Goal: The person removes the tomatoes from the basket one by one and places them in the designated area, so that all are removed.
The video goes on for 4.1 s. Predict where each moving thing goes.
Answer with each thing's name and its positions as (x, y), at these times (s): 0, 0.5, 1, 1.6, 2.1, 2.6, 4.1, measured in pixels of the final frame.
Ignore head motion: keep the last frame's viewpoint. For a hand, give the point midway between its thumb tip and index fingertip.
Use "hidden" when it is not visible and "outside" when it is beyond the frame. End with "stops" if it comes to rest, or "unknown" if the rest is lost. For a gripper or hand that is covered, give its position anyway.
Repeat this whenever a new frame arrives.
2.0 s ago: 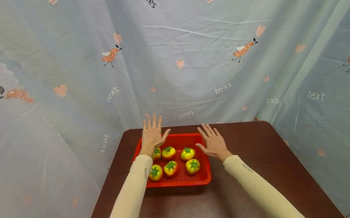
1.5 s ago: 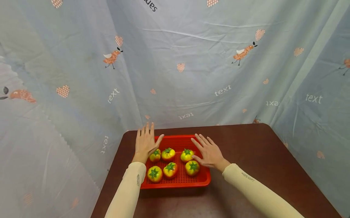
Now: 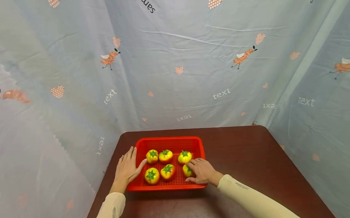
yellow-green tomato: (188, 170) (188, 170) (188, 170) (188, 170) (189, 171) (189, 171) (190, 152)
left hand: (134, 153) (134, 164) (134, 173) stops
right hand: (178, 171) (180, 173) (181, 173) (180, 171) (181, 171) (181, 172) (180, 151)

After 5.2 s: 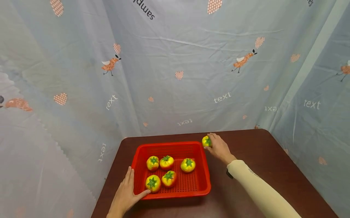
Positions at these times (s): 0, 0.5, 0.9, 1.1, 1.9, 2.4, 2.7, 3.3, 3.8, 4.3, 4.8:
yellow-green tomato: (207, 142) (212, 145) (210, 150) (211, 150) (212, 154) (211, 154) (212, 154) (212, 154) (213, 153) (213, 154) (215, 155)
right hand: (198, 141) (203, 144) (203, 148) (203, 149) (204, 152) (203, 153) (204, 153) (203, 153) (204, 152) (205, 151) (201, 147)

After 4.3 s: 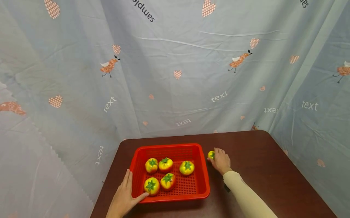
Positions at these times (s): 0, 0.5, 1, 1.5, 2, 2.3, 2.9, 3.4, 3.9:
right hand: (204, 153) (200, 148) (199, 146) (193, 141) (181, 143) (174, 147) (162, 162) (159, 175) (159, 184)

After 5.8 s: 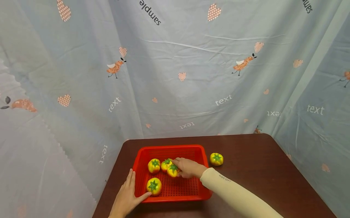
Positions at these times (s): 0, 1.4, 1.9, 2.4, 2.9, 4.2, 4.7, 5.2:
red-yellow tomato: (173, 171) (190, 152) (199, 146) (211, 140) (221, 138) (233, 152) (234, 157) (234, 159)
right hand: (167, 168) (183, 149) (192, 143) (204, 137) (214, 136) (227, 150) (228, 155) (228, 157)

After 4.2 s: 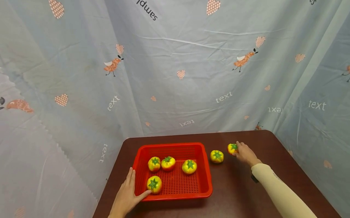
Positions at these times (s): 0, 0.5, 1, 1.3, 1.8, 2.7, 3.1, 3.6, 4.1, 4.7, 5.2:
red-yellow tomato: (233, 149) (234, 155) (234, 157) stops
right hand: (227, 147) (228, 153) (228, 154) (229, 155) (229, 155) (228, 155) (228, 154) (227, 151) (220, 143) (199, 142) (186, 151)

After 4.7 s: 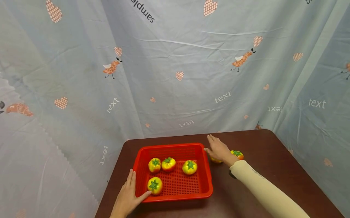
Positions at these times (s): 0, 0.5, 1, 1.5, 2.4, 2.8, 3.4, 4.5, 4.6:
yellow-green tomato: (190, 167) (190, 167) (190, 167) (190, 167) (187, 167) (187, 168) (187, 168) (188, 157) (189, 156)
right hand: (199, 142) (186, 152) (183, 161) (182, 168) (181, 166) (181, 166) (180, 166) (180, 155) (181, 154)

